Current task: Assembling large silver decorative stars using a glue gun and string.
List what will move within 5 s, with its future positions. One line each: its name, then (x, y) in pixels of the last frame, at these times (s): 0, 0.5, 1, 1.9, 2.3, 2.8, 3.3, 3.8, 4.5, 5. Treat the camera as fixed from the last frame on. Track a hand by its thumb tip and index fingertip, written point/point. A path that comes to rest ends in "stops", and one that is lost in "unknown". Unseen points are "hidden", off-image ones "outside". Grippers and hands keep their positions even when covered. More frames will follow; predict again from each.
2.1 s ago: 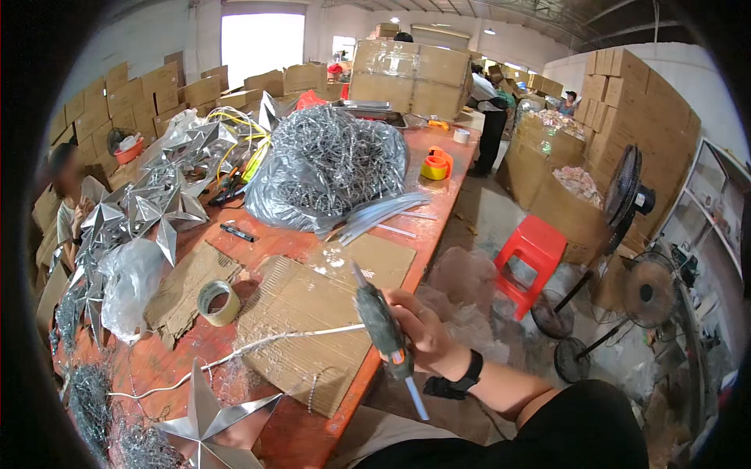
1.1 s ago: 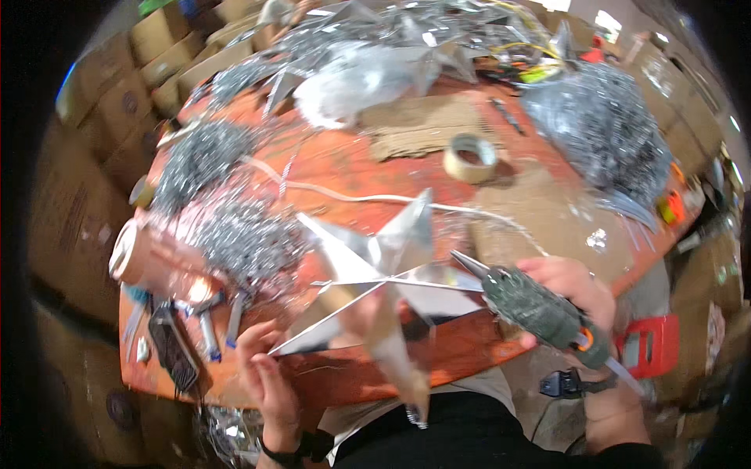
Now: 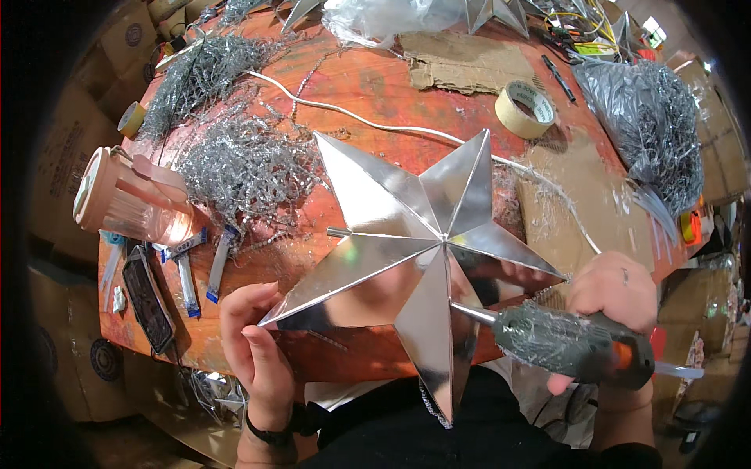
dark green hot glue gun: (568, 345) (558, 381) (551, 418) (571, 274) (600, 285) (603, 289) (613, 294) (613, 298) (621, 295) (606, 290)
large silver star: (444, 240) (444, 234) (446, 223) (449, 227) (447, 226) (435, 224) (425, 221) (421, 218) (421, 214) (467, 258)
left hand: (243, 332)/(261, 285) (244, 324)/(272, 286) (242, 320)/(269, 279) (254, 329)/(273, 281) (252, 326)/(270, 280) (245, 326)/(267, 281) (238, 326)/(270, 281) (236, 325)/(272, 282) (238, 322)/(270, 275) (400, 326)/(315, 159)
right hand: (532, 391)/(578, 313) (553, 360)/(570, 346) (556, 388)/(562, 378) (555, 331)/(573, 254) (592, 323)/(592, 275) (601, 345)/(594, 263) (615, 341)/(605, 278) (607, 331)/(600, 284) (608, 301)/(614, 275) (528, 367)/(500, 426)

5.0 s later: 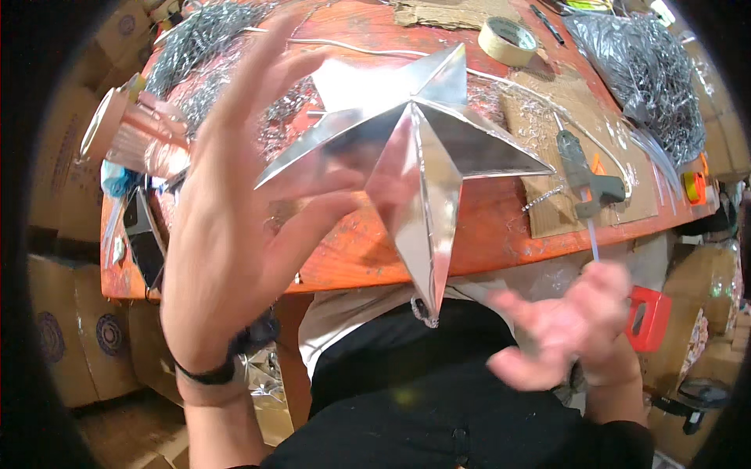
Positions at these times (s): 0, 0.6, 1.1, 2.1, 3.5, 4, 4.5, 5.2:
large silver star: (412, 103) (405, 107) (404, 109) (407, 109) (394, 108) (392, 101) stops
silver bead string: (418, 311) (441, 301) (425, 215) (423, 209) hidden (353, 116) stops
silver bead string: (542, 197) (542, 197) (542, 197) (542, 197) (542, 197) (425, 248) (511, 251) (453, 207)
left hand: (355, 190)/(267, 32) (352, 190)/(397, 65) (352, 198)/(394, 86) (349, 202)/(392, 87) (316, 169)/(398, 34) (320, 146)/(401, 41) (320, 154)/(386, 50) (325, 139)/(408, 35)
right hand: (522, 281)/(492, 342) (469, 290)/(458, 260) (440, 176)/(444, 155) (454, 96)/(444, 77) (509, 252)/(521, 248) (413, 296)/(392, 320) (447, 252)/(440, 235) (403, 218)/(423, 188)

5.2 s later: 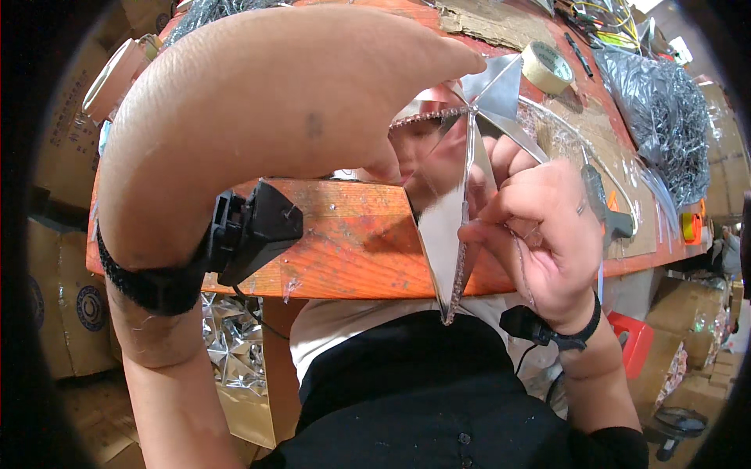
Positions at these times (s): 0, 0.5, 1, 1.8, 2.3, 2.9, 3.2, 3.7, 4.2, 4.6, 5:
silver bead string: (499, 229) (468, 207) (464, 212) (469, 213) (433, 207) stops
left hand: (395, 136)/(499, 52) (388, 144)/(446, 79) (424, 167)/(461, 75) (376, 139)/(476, 55) (363, 147)/(447, 59) (368, 140)/(471, 67) (195, 195)/(193, 189) (220, 163)/(219, 161) (238, 189)/(233, 174) (254, 206)/(261, 185) (263, 199)/(262, 186)
right hand: (455, 233)/(487, 208) (494, 175)/(501, 161) (495, 148)/(498, 131) (528, 119)/(507, 85) (525, 139)/(487, 103) (675, 198)/(661, 194) (674, 276)/(668, 272) (662, 287)/(648, 292) (633, 228)/(625, 228) (650, 232)/(653, 220) (645, 219)/(648, 212)

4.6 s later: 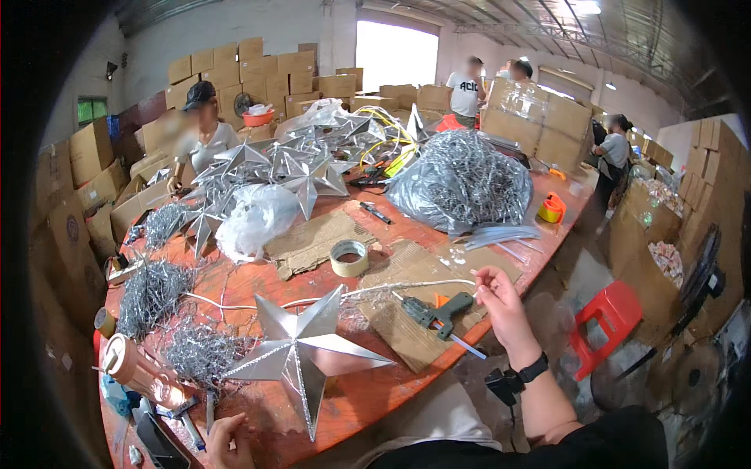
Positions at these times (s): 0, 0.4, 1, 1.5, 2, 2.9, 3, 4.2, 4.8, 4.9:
left hand: (240, 429)/(238, 416) (244, 425)/(240, 418) (222, 430)/(219, 426) (247, 428)/(243, 427) (261, 432)/(257, 428) (249, 427)/(245, 424) stops
right hand: (480, 285)/(475, 277) (480, 277)/(477, 272) (476, 277)/(472, 275) (482, 269)/(478, 264) stops

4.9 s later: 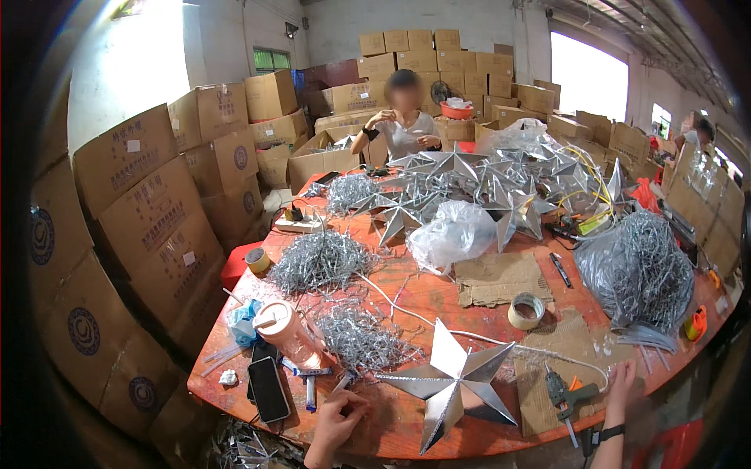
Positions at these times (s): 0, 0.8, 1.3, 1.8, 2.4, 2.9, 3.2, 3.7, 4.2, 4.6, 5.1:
left hand: (366, 407)/(364, 403) (368, 408)/(364, 403) (368, 408)/(365, 403) (368, 408)/(364, 403) (368, 408)/(364, 404) (368, 410)/(364, 405) (372, 402)/(371, 396) (373, 403)/(373, 398) (364, 404)/(364, 398) (261, 440)/(263, 435) outside/(334, 460)
right hand: (620, 363)/(621, 368) (624, 364)/(623, 368) (620, 369)/(621, 370) (620, 364)/(621, 365) (621, 360)/(617, 365) (623, 362)/(627, 355) (636, 350)/(638, 346) (640, 354)/(644, 343) (624, 363)/(624, 359) (625, 348)/(628, 340) (623, 345)/(632, 335)

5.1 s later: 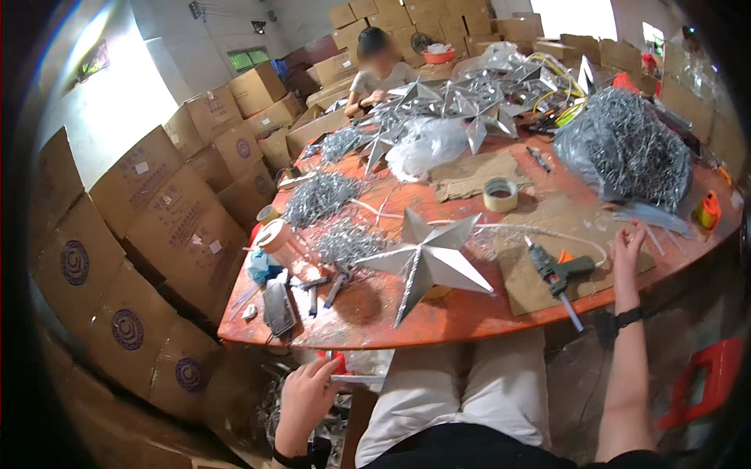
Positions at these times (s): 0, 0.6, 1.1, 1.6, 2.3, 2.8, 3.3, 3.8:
left hand: (343, 390)/(336, 362) (374, 318)/(369, 303) (366, 317)/(363, 309) (365, 315)/(360, 308) (359, 304)/(356, 298) (349, 312)/(346, 306) (346, 312)/(342, 305) (341, 318)/(320, 305)
right hand: (621, 231)/(629, 220) (624, 241)/(626, 232) (633, 253)/(630, 252) (635, 249)/(633, 247) (642, 250)/(640, 249) (362, 352)/(320, 396) (564, 273)/(553, 261) (619, 376)/(615, 366)

